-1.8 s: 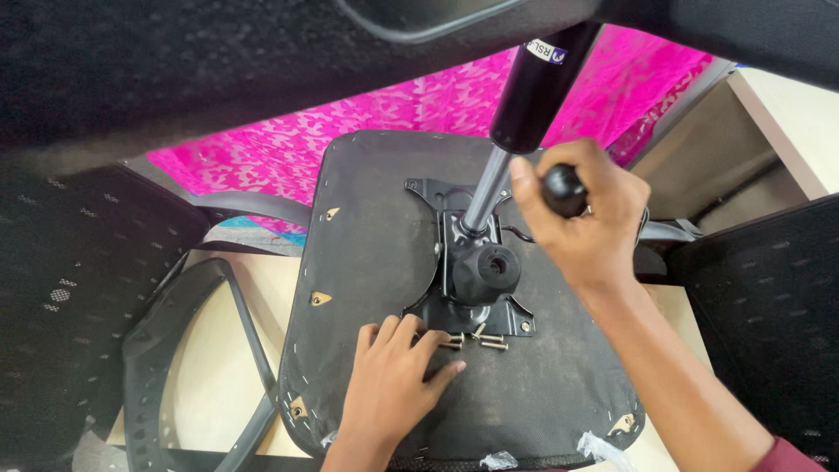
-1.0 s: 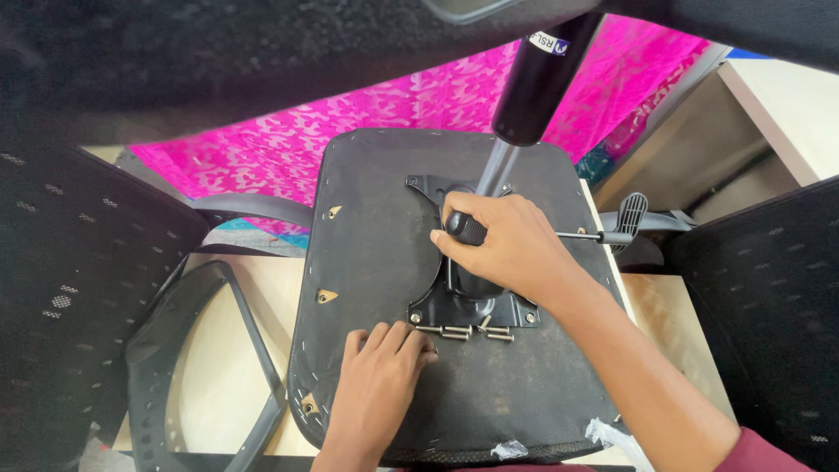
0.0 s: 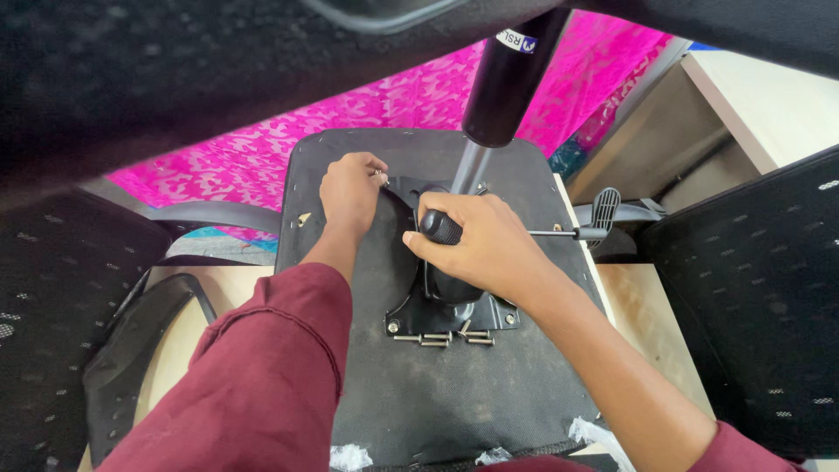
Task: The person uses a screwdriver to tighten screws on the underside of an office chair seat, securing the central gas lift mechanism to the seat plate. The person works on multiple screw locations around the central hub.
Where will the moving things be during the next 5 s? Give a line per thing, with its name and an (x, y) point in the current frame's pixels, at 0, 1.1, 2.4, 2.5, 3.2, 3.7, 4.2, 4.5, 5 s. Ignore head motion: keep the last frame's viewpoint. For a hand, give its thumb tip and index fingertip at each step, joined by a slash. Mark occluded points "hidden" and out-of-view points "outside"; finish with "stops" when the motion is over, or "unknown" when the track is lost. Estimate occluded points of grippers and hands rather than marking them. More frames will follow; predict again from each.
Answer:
black-handled screwdriver: (440, 228) (440, 225) (440, 227) (440, 226) (443, 229) (445, 219) (441, 239) (371, 207) (374, 118)
silver screw: (384, 180) (390, 180) (391, 174) (390, 174) (388, 177) (393, 180) (399, 184) stops
left hand: (382, 179)/(382, 170) (397, 173)/(384, 162) (392, 179)/(392, 161) (400, 176)/(385, 161) (382, 177)/(386, 174) (396, 184)/(394, 196) (426, 210)/(421, 203) (322, 139)/(332, 143) (369, 72)/(333, 51)
right hand: (408, 241)/(436, 235) (408, 237)/(429, 227) (409, 238)/(433, 228) (409, 239)/(436, 231) (415, 242)/(440, 234) (434, 248)/(434, 187) (415, 271)/(405, 140) (480, 216)/(480, 199) (445, 246)/(460, 252)

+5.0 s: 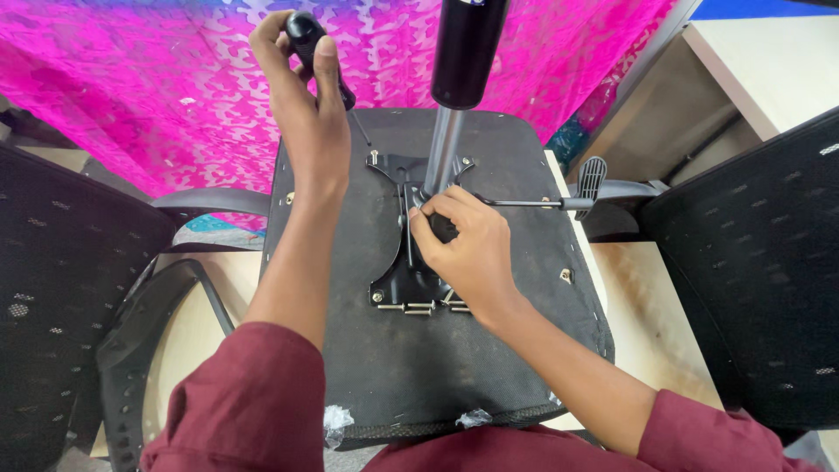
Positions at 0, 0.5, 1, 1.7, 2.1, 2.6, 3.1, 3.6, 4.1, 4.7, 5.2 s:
black-handled screwdriver: (337, 87) (350, 87) (351, 52) (369, 32) (370, 26) (365, 41) (360, 43) (339, 81) (343, 74) (346, 54) (360, 45)
left hand: (326, 39)/(292, 21) (339, 42)/(310, 23) (369, 36)/(352, 5) (380, 21)/outside (382, 17)/outside (387, 23)/outside (372, 18)/outside (347, 51)/(328, 9) (359, 56)/(348, 21) (358, 23)/outside (380, 29)/outside

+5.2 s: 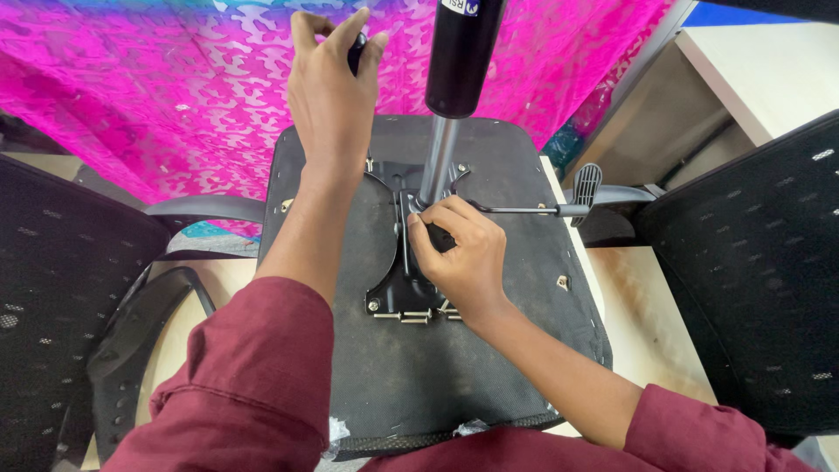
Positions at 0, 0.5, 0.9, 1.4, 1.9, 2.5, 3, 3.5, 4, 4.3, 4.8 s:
left hand: (375, 41)/(355, 11) (356, 38)/(348, 5) (368, 38)/(359, 2) (369, 40)/(357, 5) (377, 46)/(365, 16) (363, 42)/(351, 11) (368, 46)/(355, 17) (366, 45)/outside (369, 49)/(361, 14) (366, 40)/outside (374, 56)/(358, 16)

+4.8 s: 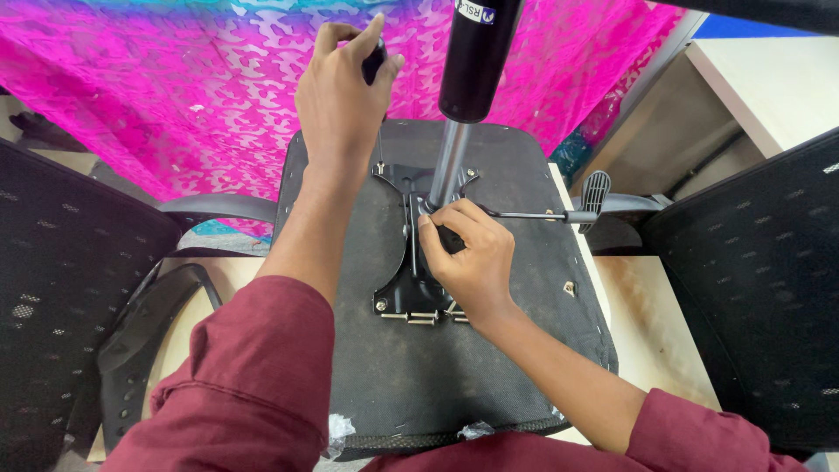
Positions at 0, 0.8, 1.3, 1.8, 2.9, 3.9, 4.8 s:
left hand: (390, 59)/(375, 20) (381, 53)/(373, 17) (391, 45)/(384, 10) (388, 44)/(386, 16) (385, 49)/(376, 12) (379, 42)/(379, 14) (370, 37)/(367, 14)

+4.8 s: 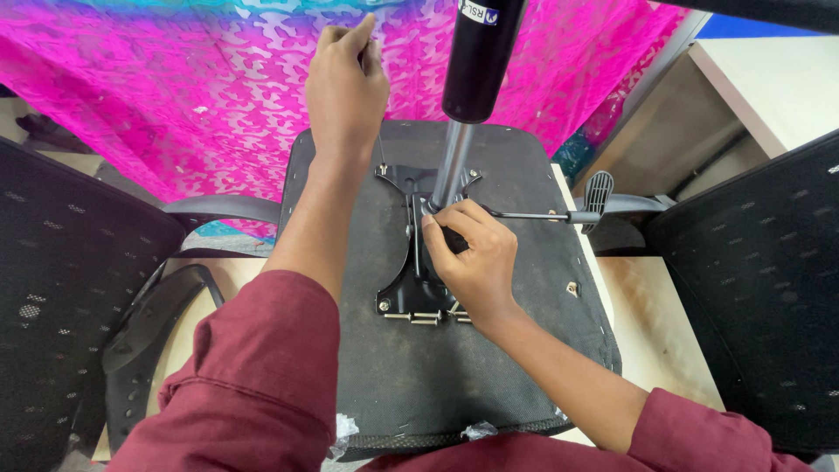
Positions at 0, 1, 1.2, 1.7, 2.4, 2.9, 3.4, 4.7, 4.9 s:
black-handled screwdriver: (367, 60) (377, 61) (372, 53) (367, 57) (363, 59) (375, 58) (381, 52) (383, 52) (385, 61)
left hand: (373, 37)/(370, 15) (390, 50)/(379, 25) (379, 49)/(374, 14) (372, 46)/(363, 15) (384, 53)/(358, 24) (388, 56)/(372, 27) (390, 44)/(381, 12) (388, 48)/(379, 14) (399, 50)/(386, 27)

